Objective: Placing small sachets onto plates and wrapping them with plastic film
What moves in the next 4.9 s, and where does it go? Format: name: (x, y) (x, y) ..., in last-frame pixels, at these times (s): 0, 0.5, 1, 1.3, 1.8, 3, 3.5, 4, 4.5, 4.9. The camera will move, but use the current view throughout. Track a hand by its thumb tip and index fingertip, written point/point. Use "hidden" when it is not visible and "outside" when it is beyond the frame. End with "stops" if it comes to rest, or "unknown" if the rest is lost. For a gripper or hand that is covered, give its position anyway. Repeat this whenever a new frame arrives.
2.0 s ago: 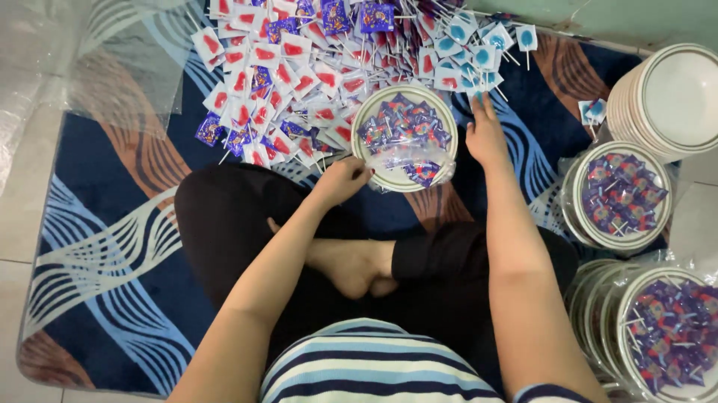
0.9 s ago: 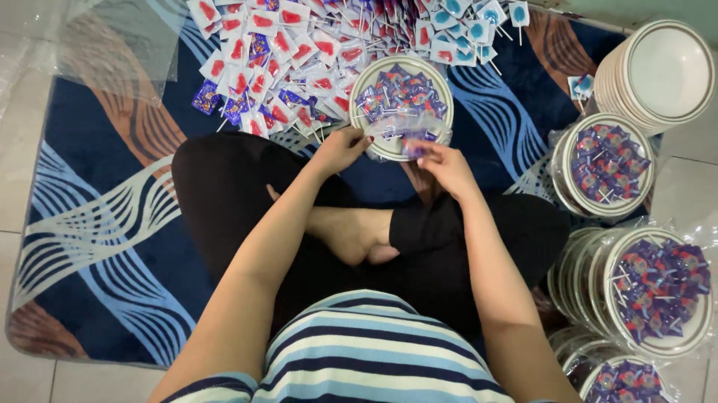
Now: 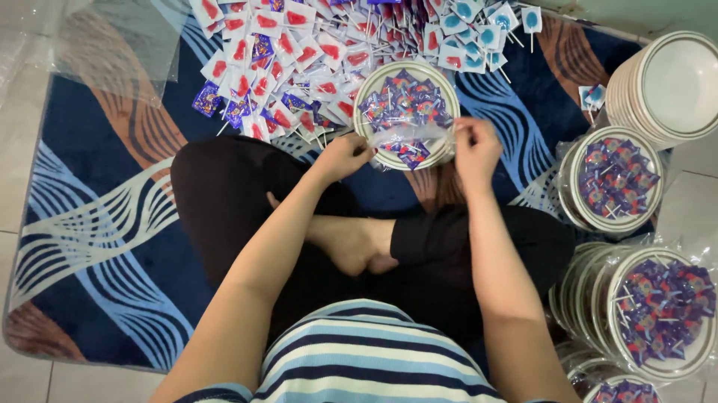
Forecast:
blue and purple lollipop sachet: (473, 62) (476, 61) (475, 121) (474, 156) (435, 153) hidden hidden hidden hidden hidden
blue and purple lollipop sachet: hidden hidden hidden hidden hidden (489, 57) (493, 85) (435, 155) (405, 146) hidden
blue and purple lollipop sachet: hidden hidden hidden hidden hidden (487, 50) (487, 81) (494, 95) stops
right hand: (462, 124)/(457, 122) (469, 89)/(470, 63) (490, 119)/(495, 117) (480, 154)/(481, 148) (437, 161)/(439, 145) (476, 64)/(497, 46) (500, 110)/(501, 110) (459, 172)/(458, 166) (397, 149)/(401, 148) (463, 135)/(463, 132)

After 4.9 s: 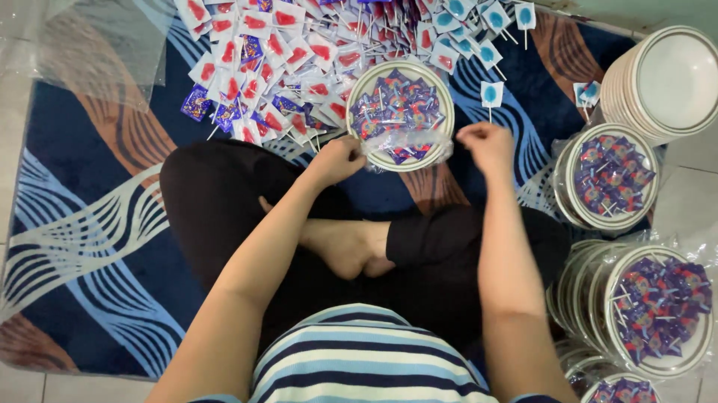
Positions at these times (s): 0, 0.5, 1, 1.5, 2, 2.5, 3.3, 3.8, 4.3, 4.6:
blue and purple lollipop sachet: (491, 94) (491, 98) (406, 168) (397, 149) hidden hidden hidden hidden hidden hidden
blue and purple lollipop sachet: (488, 54) (488, 54) (488, 54) (488, 54) (488, 54) (496, 75) (409, 150) hidden hidden hidden
left hand: (365, 161)/(355, 159) (368, 159)/(355, 158) (368, 154)/(358, 156) (365, 159)/(355, 158) (367, 151)/(357, 156) (366, 152)/(357, 156) (366, 157)/(355, 159) (367, 159)/(355, 157) (355, 166)/(363, 144) (358, 159)/(352, 144)
right hand: (458, 135)/(459, 131) (479, 125)/(486, 122) (429, 193)/(426, 185) (400, 141)/(407, 146) (485, 95)/(485, 87) (492, 102)/(492, 107) (413, 142)/(416, 144) (412, 148)/(413, 154) (444, 164)/(443, 144) (421, 170)/(429, 154)

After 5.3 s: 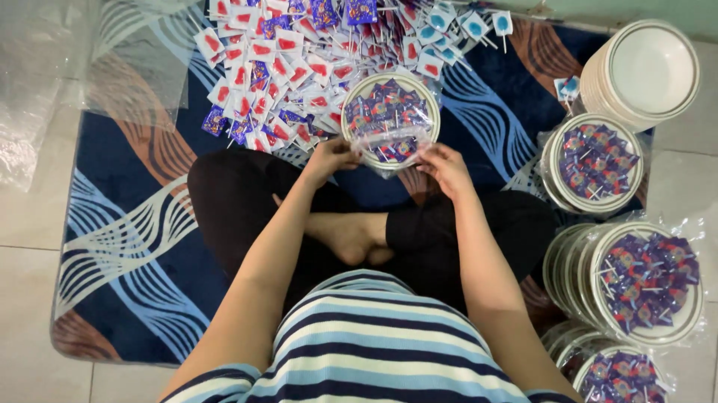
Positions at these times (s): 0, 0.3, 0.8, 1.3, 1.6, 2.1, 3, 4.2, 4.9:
cream plate filled with lollipops: (390, 121) (389, 118) (390, 119) (393, 118) (395, 122) (367, 95) (324, 44) (376, 81) (438, 83)
clear plastic bag: (392, 134) (389, 134) (391, 138) (394, 138) (394, 144) (398, 126) (384, 71) (375, 105) (439, 79)
left hand: (359, 154)/(356, 149) (346, 154)/(341, 147) (349, 163)/(348, 156) (354, 152)/(351, 148) (354, 125)/(352, 125) (330, 117)/(327, 109) (299, 85)/(290, 81) (320, 96)/(314, 85) (358, 88)/(360, 91)
right hand: (420, 153)/(421, 148) (431, 152)/(439, 147) (428, 162)/(421, 151) (441, 160)/(447, 152) (434, 178)/(440, 168) (485, 167)/(496, 167) (403, 163)/(409, 156) (428, 128)/(427, 118) (496, 79)/(499, 71)

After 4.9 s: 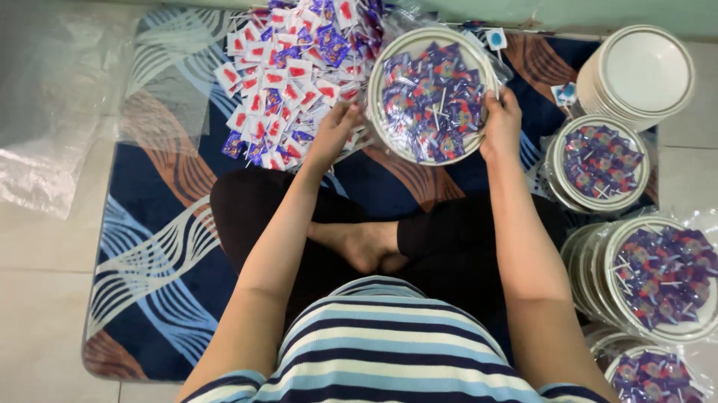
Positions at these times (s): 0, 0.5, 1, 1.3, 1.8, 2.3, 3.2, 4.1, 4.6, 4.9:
cream plate filled with lollipops: (433, 96) (464, 97) (575, 120) (613, 147) (608, 167) stops
clear plastic bag: (433, 92) (466, 95) (575, 112) (612, 147) (608, 166) stops
empty cream plate with striped rim: (645, 72) (645, 72) (645, 72) (645, 72) (645, 72) (644, 66) (462, 125) (388, 153) (382, 150) (382, 150)
left hand: (359, 105)/(362, 108) (384, 75)/(415, 80) (511, 104)/(516, 102) (557, 132)/(554, 131) (558, 135)/(545, 135) (601, 53)/(577, 46) (414, 136)/(405, 130) (326, 138)/(326, 129) (217, 150)/(205, 137) (209, 152)/(202, 140)
right hand: (488, 90)/(490, 83) (514, 101)/(522, 94) (627, 137)/(639, 122) (664, 155)/(683, 142) (671, 154)/(674, 147) (664, 99)/(670, 103) (502, 127)/(505, 121) (420, 146)/(433, 141) (316, 121)/(318, 118) (277, 129)/(277, 127)

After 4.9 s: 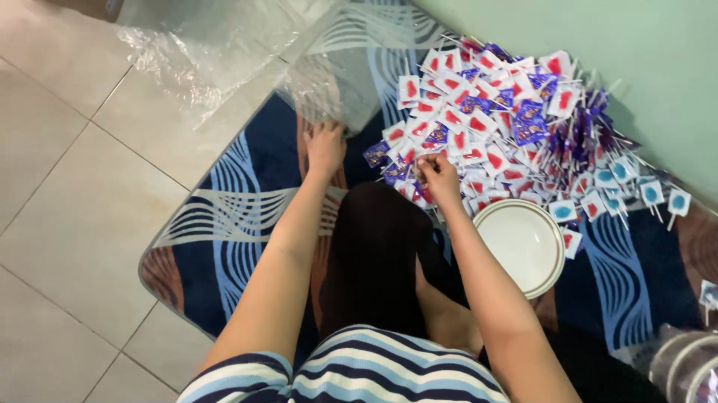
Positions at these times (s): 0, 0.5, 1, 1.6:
clear plastic bag: (333, 81) (371, 87) (503, 153) (542, 156)
left hand: (342, 142)/(343, 128) (396, 148)/(391, 141) (480, 197)/(458, 162) (493, 201)/(490, 200)
right hand: (419, 163)/(419, 159) (415, 148)/(414, 126) (555, 204)/(577, 176) (554, 255)/(556, 249)

